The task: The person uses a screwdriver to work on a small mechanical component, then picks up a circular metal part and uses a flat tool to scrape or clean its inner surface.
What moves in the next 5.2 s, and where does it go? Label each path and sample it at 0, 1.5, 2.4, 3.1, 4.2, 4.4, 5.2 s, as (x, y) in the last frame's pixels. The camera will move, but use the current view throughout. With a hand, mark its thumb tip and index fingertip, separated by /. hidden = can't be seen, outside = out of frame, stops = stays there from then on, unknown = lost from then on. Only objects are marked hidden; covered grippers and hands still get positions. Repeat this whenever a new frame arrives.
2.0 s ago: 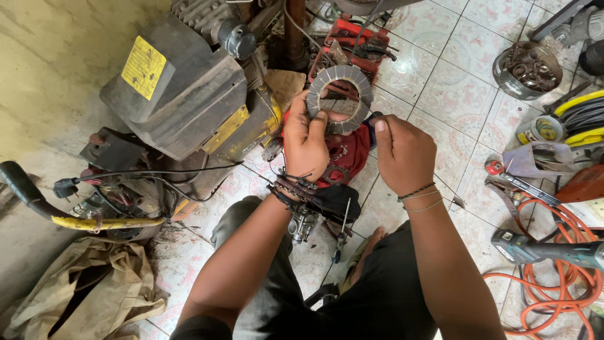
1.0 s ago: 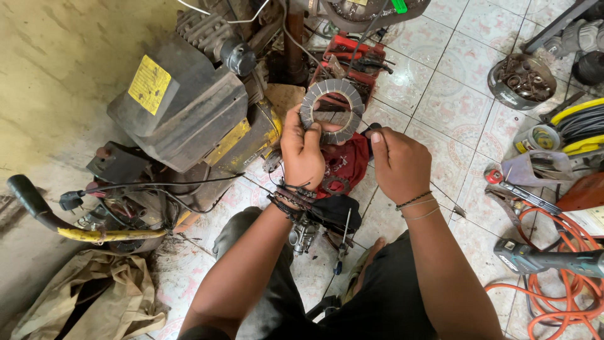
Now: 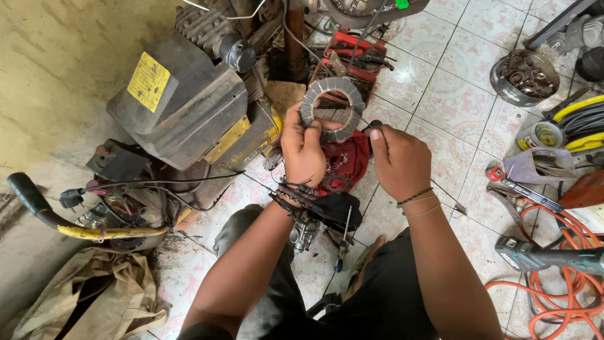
gray ring-shaped clutch plate: (331, 110) (328, 108) (313, 99) (317, 102) (333, 111) (318, 104) (317, 103)
left hand: (314, 124)/(318, 102) (308, 123)/(311, 101) (294, 116)/(294, 93) (299, 117)/(298, 93) (314, 126)/(319, 104) (301, 120)/(301, 98) (299, 118)/(299, 95)

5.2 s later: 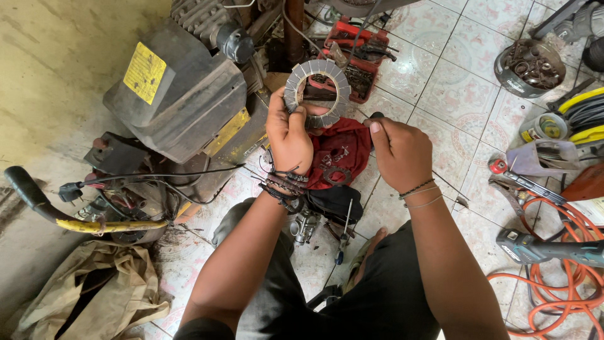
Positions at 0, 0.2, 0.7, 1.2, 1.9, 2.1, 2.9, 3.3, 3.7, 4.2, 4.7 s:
gray ring-shaped clutch plate: (317, 93) (317, 94) (324, 98) (314, 95) (357, 97) (361, 91) (333, 77) (328, 76) (323, 76) (319, 78) (315, 80)
thin flat hacksaw blade: (370, 120) (369, 120) (369, 120) (378, 114) (389, 144) (389, 140) (377, 118) (362, 119) (349, 113) (344, 115) (342, 117)
left hand: (299, 109)/(299, 85) (299, 109)/(300, 85) (305, 114)/(308, 92) (294, 108)/(294, 81) (330, 109)/(333, 95) (363, 133)/(357, 133) (336, 111)/(337, 114) (333, 109)/(331, 121) (327, 109)/(323, 121) stops
right hand: (376, 123)/(368, 131) (376, 123)/(369, 132) (376, 124)/(373, 138) (385, 121)/(374, 135) (381, 119)/(377, 131) (384, 116)/(378, 131) (386, 127)/(377, 123) (372, 127)/(360, 106) (370, 133)/(352, 116) (369, 137)/(348, 116) (369, 139)/(344, 118)

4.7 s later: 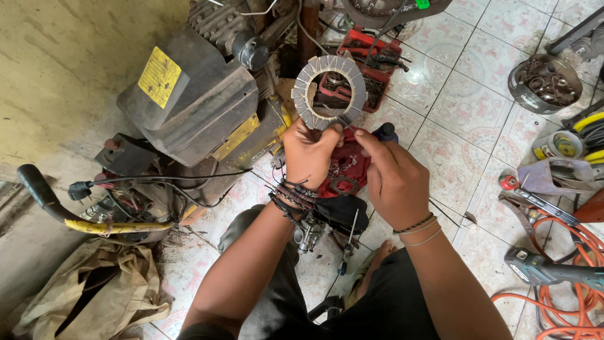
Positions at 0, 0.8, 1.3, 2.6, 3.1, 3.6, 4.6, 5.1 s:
gray ring-shaped clutch plate: (329, 93) (326, 93) (333, 98) (327, 96) (328, 97) (321, 94) stops
left hand: (339, 124)/(334, 131) (329, 120)/(325, 128) (338, 130)/(338, 127) (330, 127)/(332, 119) (332, 129)/(333, 130) (327, 124)/(328, 128) (326, 118)/(326, 120) (323, 124)/(323, 121)

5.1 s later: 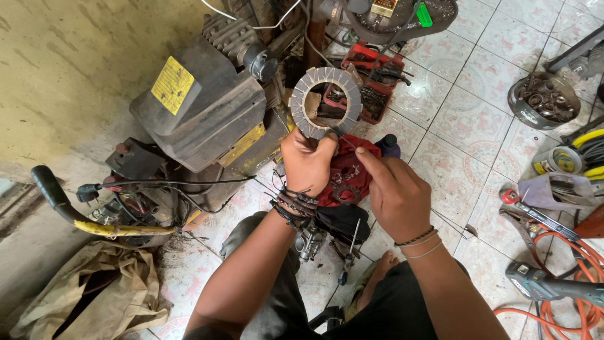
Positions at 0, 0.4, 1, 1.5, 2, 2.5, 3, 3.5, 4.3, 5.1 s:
gray ring-shaped clutch plate: (326, 104) (327, 104) (322, 103) (333, 107) (333, 108) (329, 107) (337, 110) (328, 106) (325, 105) (332, 108)
left hand: (331, 134)/(330, 131) (333, 134)/(331, 135) (329, 133)/(328, 135) (338, 136)/(338, 132) (336, 139)/(339, 128) (335, 137)/(335, 128) (340, 142)/(343, 133) (334, 137)/(333, 130) (331, 138)/(331, 129) (337, 140)/(338, 130)

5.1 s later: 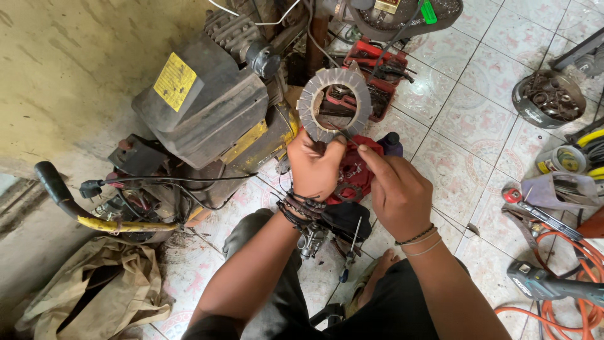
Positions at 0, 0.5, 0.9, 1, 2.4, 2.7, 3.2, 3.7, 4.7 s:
gray ring-shaped clutch plate: (334, 105) (325, 89) (351, 98) (360, 105) (343, 101) (339, 99) (347, 106) (336, 102) (344, 104)
thin flat hacksaw blade: (358, 145) (379, 139) (387, 135) (376, 129) (359, 135) (361, 137) (360, 138) (357, 140) (415, 180)
left hand: (339, 137)/(340, 127) (325, 123)/(332, 127) (338, 127)/(343, 134) (341, 131)/(345, 131) (337, 125)/(347, 141) (335, 124)/(344, 137) (341, 131)/(351, 148) (332, 128)/(342, 144) (337, 135)/(341, 138)
right hand: (383, 165)/(361, 146) (397, 162)/(381, 143) (401, 157)/(389, 136) (398, 154)/(379, 135) (384, 162)/(363, 139) (386, 164)/(365, 142) (383, 163)/(362, 141) (383, 166)/(362, 145) (420, 193)/(408, 166)

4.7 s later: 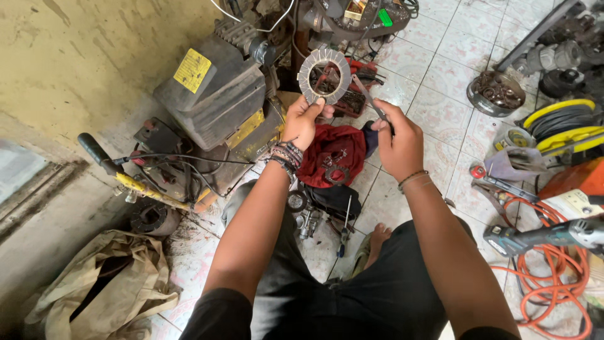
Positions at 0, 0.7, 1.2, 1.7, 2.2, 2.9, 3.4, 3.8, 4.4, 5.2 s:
gray ring-shaped clutch plate: (325, 76) (341, 91) (340, 89) (332, 98) (329, 97) (346, 104) (342, 113) (338, 118) (344, 112) (353, 113)
thin flat hacksaw blade: (381, 113) (364, 110) (358, 105) (348, 111) (347, 124) (364, 135) (357, 137) (352, 133) (355, 133) (360, 136)
left hand: (322, 102)/(326, 104) (336, 114)/(338, 117) (333, 111)/(335, 114) (329, 118)/(336, 127) (327, 116)/(334, 124) (341, 127)/(346, 134) (338, 131)/(344, 139) (327, 137)/(329, 145) (335, 131)/(341, 130) (340, 131)/(344, 138)
right hand: (387, 123)/(374, 103) (380, 132)/(361, 111) (379, 132)/(359, 108) (365, 132)/(349, 110) (363, 141)/(348, 123) (378, 155)/(364, 134) (373, 158)/(358, 138) (369, 153)/(355, 133) (369, 150)/(358, 135) (369, 156)/(362, 139)

